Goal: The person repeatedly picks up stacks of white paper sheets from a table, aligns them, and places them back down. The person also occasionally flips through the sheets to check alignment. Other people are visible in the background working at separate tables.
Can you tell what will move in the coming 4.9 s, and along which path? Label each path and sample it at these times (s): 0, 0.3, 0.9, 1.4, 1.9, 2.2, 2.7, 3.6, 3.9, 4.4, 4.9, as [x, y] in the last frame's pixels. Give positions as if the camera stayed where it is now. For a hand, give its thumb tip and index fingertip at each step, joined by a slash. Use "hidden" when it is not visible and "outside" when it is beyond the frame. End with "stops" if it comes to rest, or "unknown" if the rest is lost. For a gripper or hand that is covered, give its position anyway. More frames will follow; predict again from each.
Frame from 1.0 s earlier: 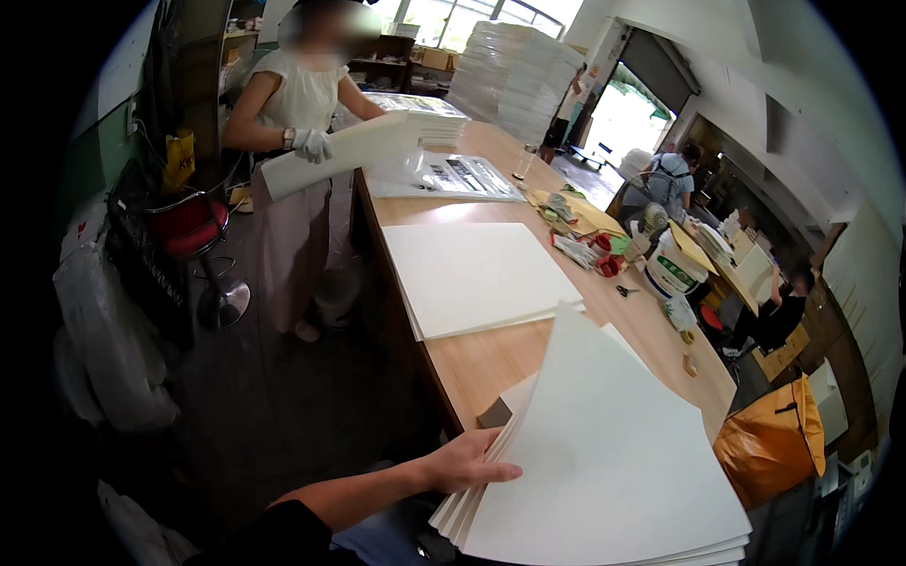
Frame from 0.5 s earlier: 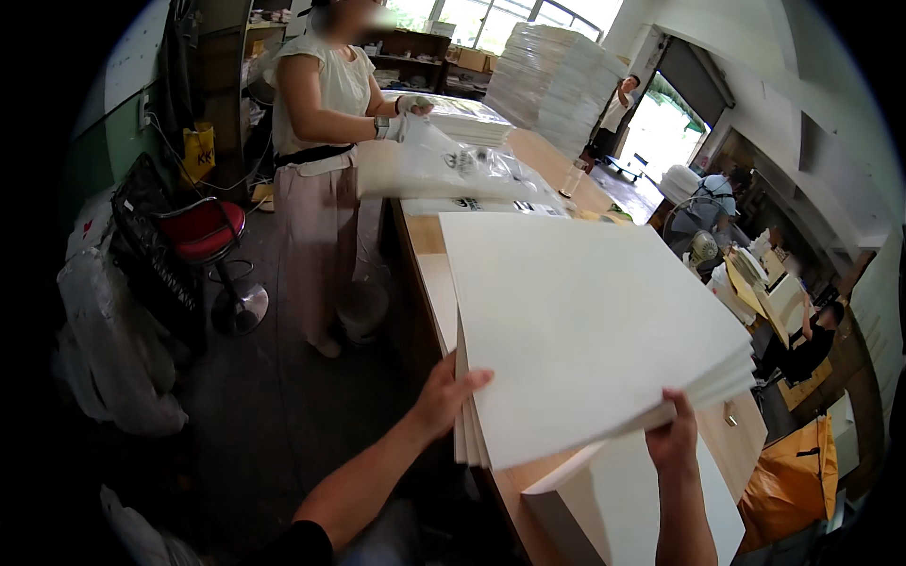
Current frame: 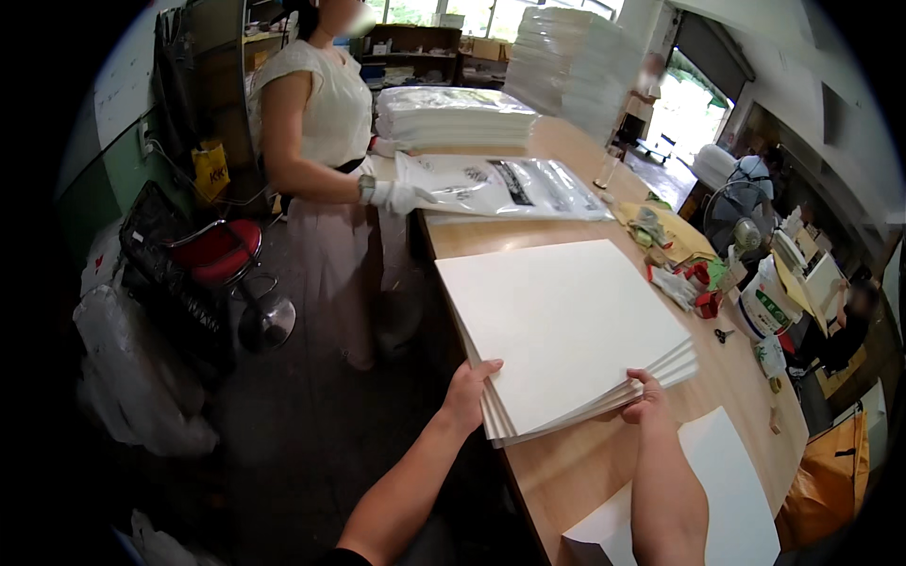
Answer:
fanned bundle of white paper sheets: [563, 328] [569, 331] [599, 336] stops
thick stack of white paper sheets: [722, 502] [722, 502] [695, 535] [688, 531] [696, 532] [676, 513] [694, 534] [703, 537] stops
left hand: [501, 359]/[507, 353] [503, 352]/[512, 348] [595, 473]/[598, 450] [600, 475]/[610, 454] [577, 465]/[596, 456] [682, 547]/[692, 533] outside outside outside outside outside
right hand: [631, 368]/[627, 374] [661, 370]/[667, 366] unknown

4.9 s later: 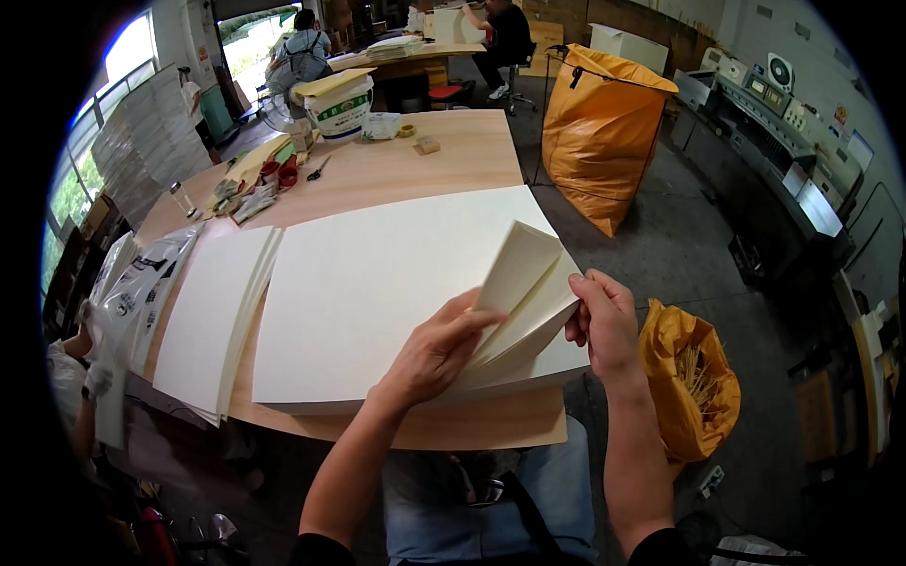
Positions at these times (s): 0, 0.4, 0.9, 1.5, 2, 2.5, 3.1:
thick stack of white paper sheets: [403, 290] [404, 290] [404, 289] [416, 291] [432, 291] [428, 285] [421, 283]
left hand: [491, 344]/[500, 305] [500, 369]/[501, 325] [490, 347]/[502, 314] [494, 370]/[500, 326] [489, 373]/[508, 319] [495, 348]/[520, 292] [507, 375]/[516, 330]
right hand: [573, 276]/[586, 309] [582, 268]/[589, 310] [569, 276]/[578, 313] [603, 296]/[595, 334] [511, 393]/[511, 355] [582, 346]/[597, 365] [580, 285]/[583, 321]

